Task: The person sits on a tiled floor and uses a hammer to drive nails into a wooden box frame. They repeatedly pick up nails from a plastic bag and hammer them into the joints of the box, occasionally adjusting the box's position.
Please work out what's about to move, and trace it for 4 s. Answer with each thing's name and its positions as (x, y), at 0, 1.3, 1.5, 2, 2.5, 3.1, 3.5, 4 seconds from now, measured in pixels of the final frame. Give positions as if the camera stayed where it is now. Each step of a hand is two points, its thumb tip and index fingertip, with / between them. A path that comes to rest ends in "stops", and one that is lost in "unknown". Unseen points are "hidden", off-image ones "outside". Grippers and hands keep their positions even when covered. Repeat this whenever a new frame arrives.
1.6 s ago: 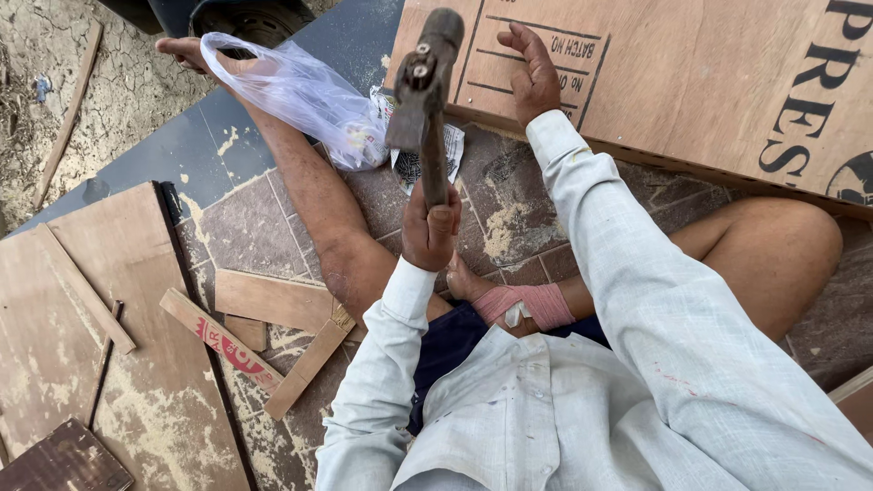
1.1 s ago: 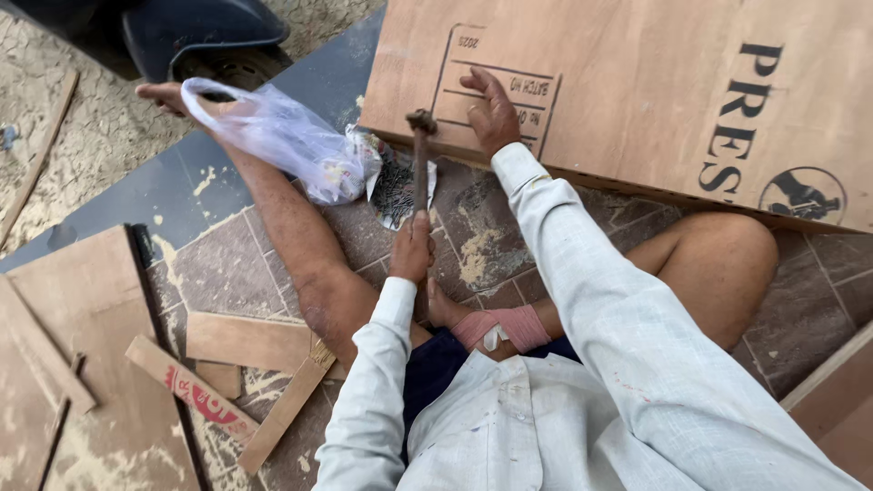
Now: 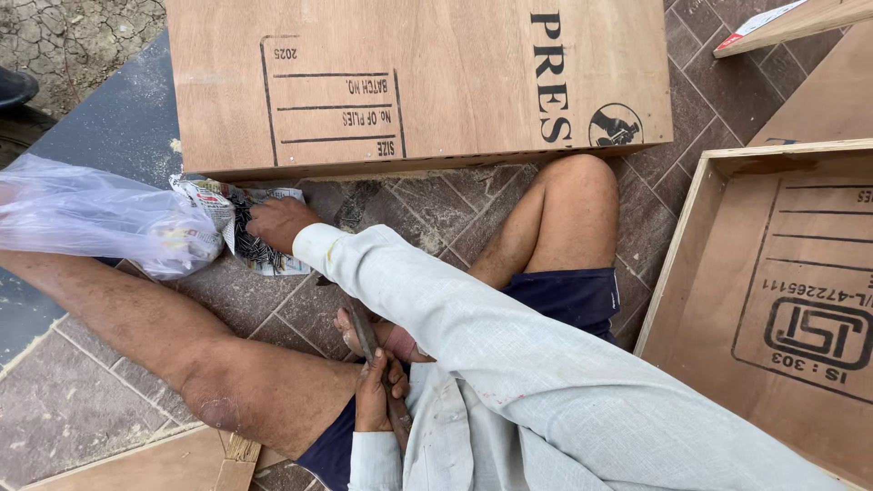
hammer with wooden handle: (368, 341) (380, 324) (381, 318) (385, 290) (443, 244) (466, 249) (519, 212) (577, 182)
small metal nail: hidden (413, 323) (412, 319) (424, 301) (528, 203) (587, 134) (586, 134) (579, 135)
left hand: (379, 349)/(390, 358) (407, 324)/(402, 317) (410, 322)/(401, 316) (416, 305)/(400, 296) (477, 271)/(455, 258) (490, 283)/(473, 276) (537, 255)/(517, 241) (581, 234)/(564, 200)
right hand: (259, 232)/(254, 233) (423, 331)/(414, 325) (420, 328)/(415, 319) (429, 310)/(424, 300) (532, 206)/(534, 201) (587, 137)/(591, 129) (583, 139)/(589, 130) (580, 140)/(585, 132)

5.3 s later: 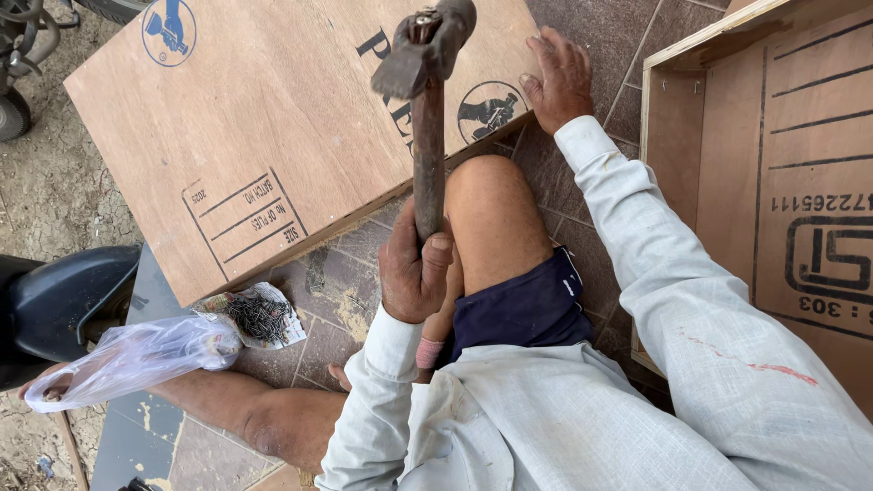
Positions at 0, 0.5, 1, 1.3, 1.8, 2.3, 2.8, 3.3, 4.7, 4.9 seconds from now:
hammer with wooden handle: (428, 143) (399, 137) (383, 197) (423, 147) (457, 182) (459, 171) (425, 317) (430, 343) (421, 318) (428, 332)
small metal nail: hidden hidden hidden hidden hidden hidden hidden hidden (416, 281) (436, 155)
left hand: (444, 239)/(430, 201) (425, 224)/(413, 196) (424, 227)/(422, 215) (428, 215)/(422, 207) (457, 228)/(447, 213) (455, 210)/(438, 210) (422, 323)/(440, 329) (316, 318)/(310, 320) (422, 301)/(415, 292) (424, 335)/(408, 319)
right hand: (516, 80)/(524, 43) (516, 77)/(526, 35) (518, 77)/(529, 34) (519, 78)/(528, 34) (520, 84)/(526, 37) (518, 79)/(528, 36) (553, 67)/(552, 27) unknown

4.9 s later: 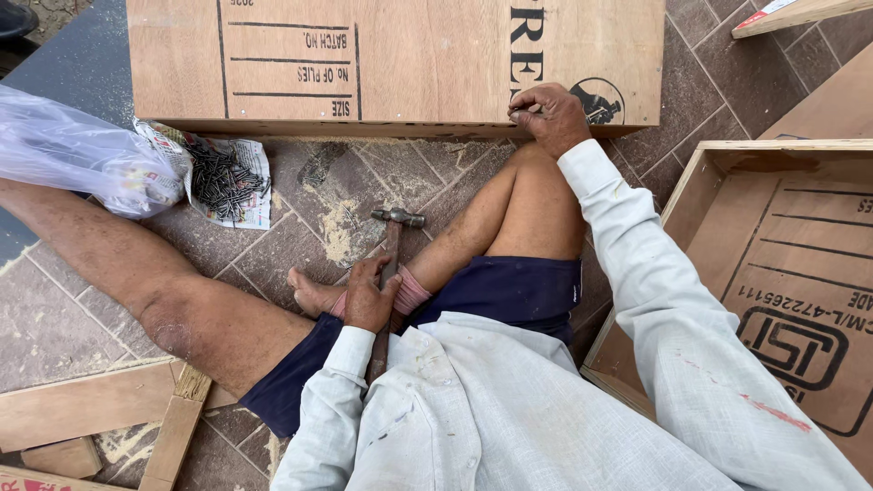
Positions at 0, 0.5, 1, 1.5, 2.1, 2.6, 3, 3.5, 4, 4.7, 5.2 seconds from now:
hammer with wooden handle: (389, 280) (385, 282) (382, 281) (380, 288) (437, 219) (470, 183) (483, 168) (403, 167) (335, 237) (465, 168) (460, 134)
left hand: (398, 279)/(387, 256) (394, 275)/(379, 257) (403, 287)/(376, 248) (392, 277)/(374, 243) (446, 248)/(434, 222) (472, 208)/(455, 186) (479, 229)/(468, 185) (455, 238)/(461, 194) (432, 210)/(431, 190) (467, 174)/(458, 191) (458, 164)/(446, 166)
right hand: (513, 116)/(514, 106) (507, 115)/(510, 106) (505, 114)/(508, 109) (505, 114)/(507, 109) (500, 122)/(500, 115) (501, 122)/(500, 110) (524, 92)/(528, 64) (519, 98)/(526, 59) (516, 103)/(523, 61) (520, 101)/(521, 58) (531, 88)/(531, 46)

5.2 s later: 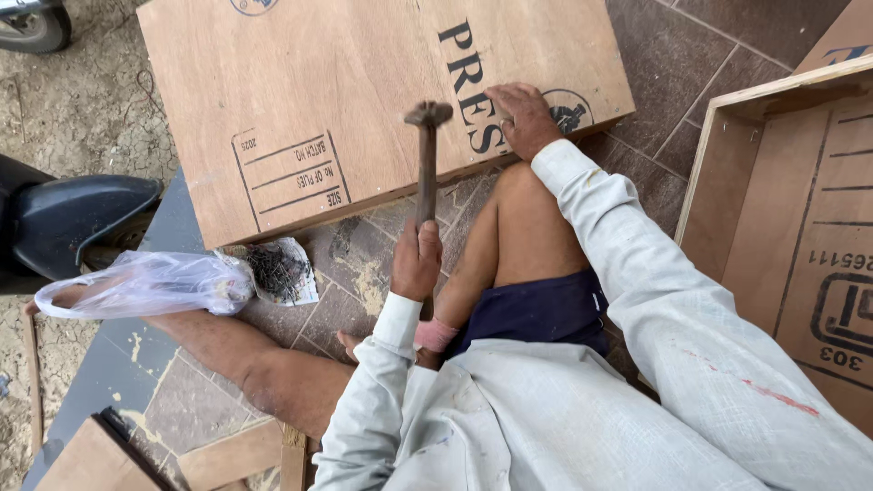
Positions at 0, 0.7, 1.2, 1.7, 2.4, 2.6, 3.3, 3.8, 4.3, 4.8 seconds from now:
hammer with wooden handle: (426, 198) (413, 232) (431, 218) (427, 331) stops
plywood box with printed panel: (382, 98) (382, 98) (382, 98) (382, 98) (355, 129) (356, 126) (389, 122) (428, 103) (416, 123) (395, 137)
left hand: (432, 223)/(432, 222) (420, 259)/(426, 262) (436, 245)/(434, 251) (426, 312)/(428, 324) (233, 236)/(212, 232) (233, 236)/(210, 231) (235, 239)/(211, 239) (316, 242)/(311, 242) (356, 252)/(344, 243) (341, 276)/(338, 273)
right hand: (504, 118)/(489, 83) (506, 122)/(489, 90) (510, 126)/(491, 94) (523, 120)/(515, 91) (488, 186)/(483, 138) (479, 185)/(474, 138) (446, 189)/(450, 184) (498, 117)/(516, 96) (457, 160)/(454, 138) (378, 234)/(356, 226)

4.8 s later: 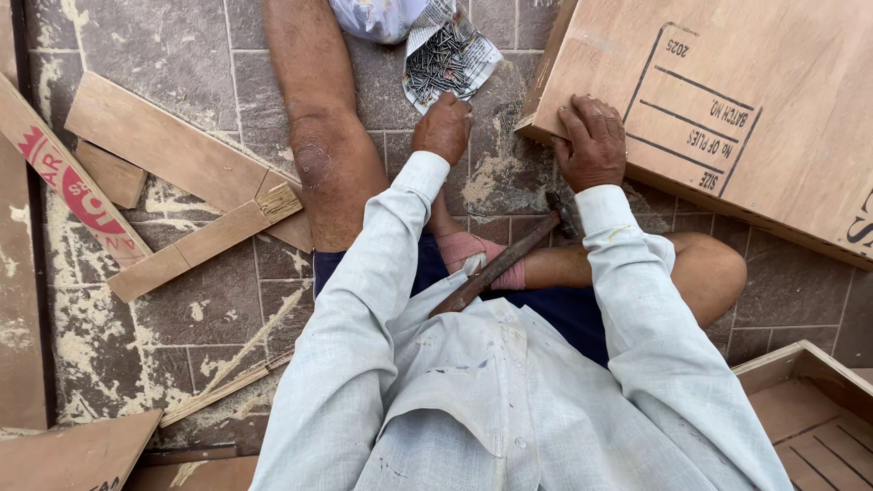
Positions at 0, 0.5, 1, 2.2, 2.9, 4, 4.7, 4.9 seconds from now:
hammer with wooden handle: (502, 262) (502, 262) (502, 262) (515, 247) (510, 244) (520, 173) (542, 102) (538, 128)
plywood box with printed panel: (723, 109) (729, 84) (746, 126) stops
left hand: (472, 120)/(469, 113) (428, 80)/(435, 73) (456, 89)/(460, 83) (496, 279)/(505, 239) (483, 281)/(493, 237) (501, 219)/(495, 169) (489, 211)/(491, 153) (487, 208)/(489, 167)
right hand: (556, 136)/(563, 111) (569, 140)/(573, 115) (557, 145)/(565, 120) (561, 120)/(565, 110) (557, 119)/(564, 111) (551, 121)/(573, 91) (584, 114)/(603, 83) (588, 110)/(610, 78)

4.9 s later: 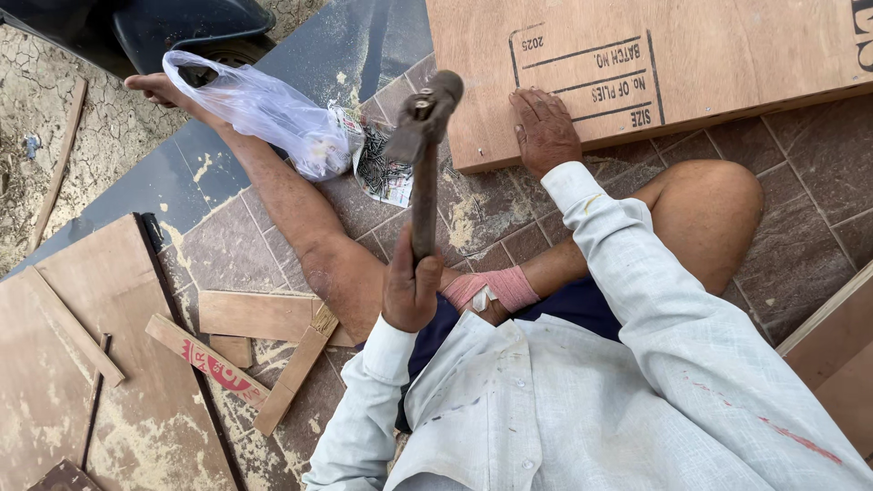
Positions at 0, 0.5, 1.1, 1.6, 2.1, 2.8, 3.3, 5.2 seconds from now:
hammer with wooden handle: (424, 191) (396, 228) (447, 217) (456, 209) (447, 192) (437, 296) hidden hidden
plywood box with printed panel: (652, 71) (652, 71) (652, 71) (652, 71) (652, 71) (652, 71) outside (689, 37)
left hand: (430, 262)/(423, 230) (428, 271)/(427, 244) (449, 239)/(434, 223) (455, 233)/(444, 230) (449, 233)/(438, 229) (440, 292)/(453, 309) (470, 135)/(463, 139) unknown
right hand: (517, 127)/(515, 95) (515, 129)/(514, 95) (513, 125)/(513, 87) (516, 125)/(516, 87) (514, 130)/(514, 93) (522, 137)/(523, 99) (709, 112)/(743, 103) (783, 63)/(789, 61)

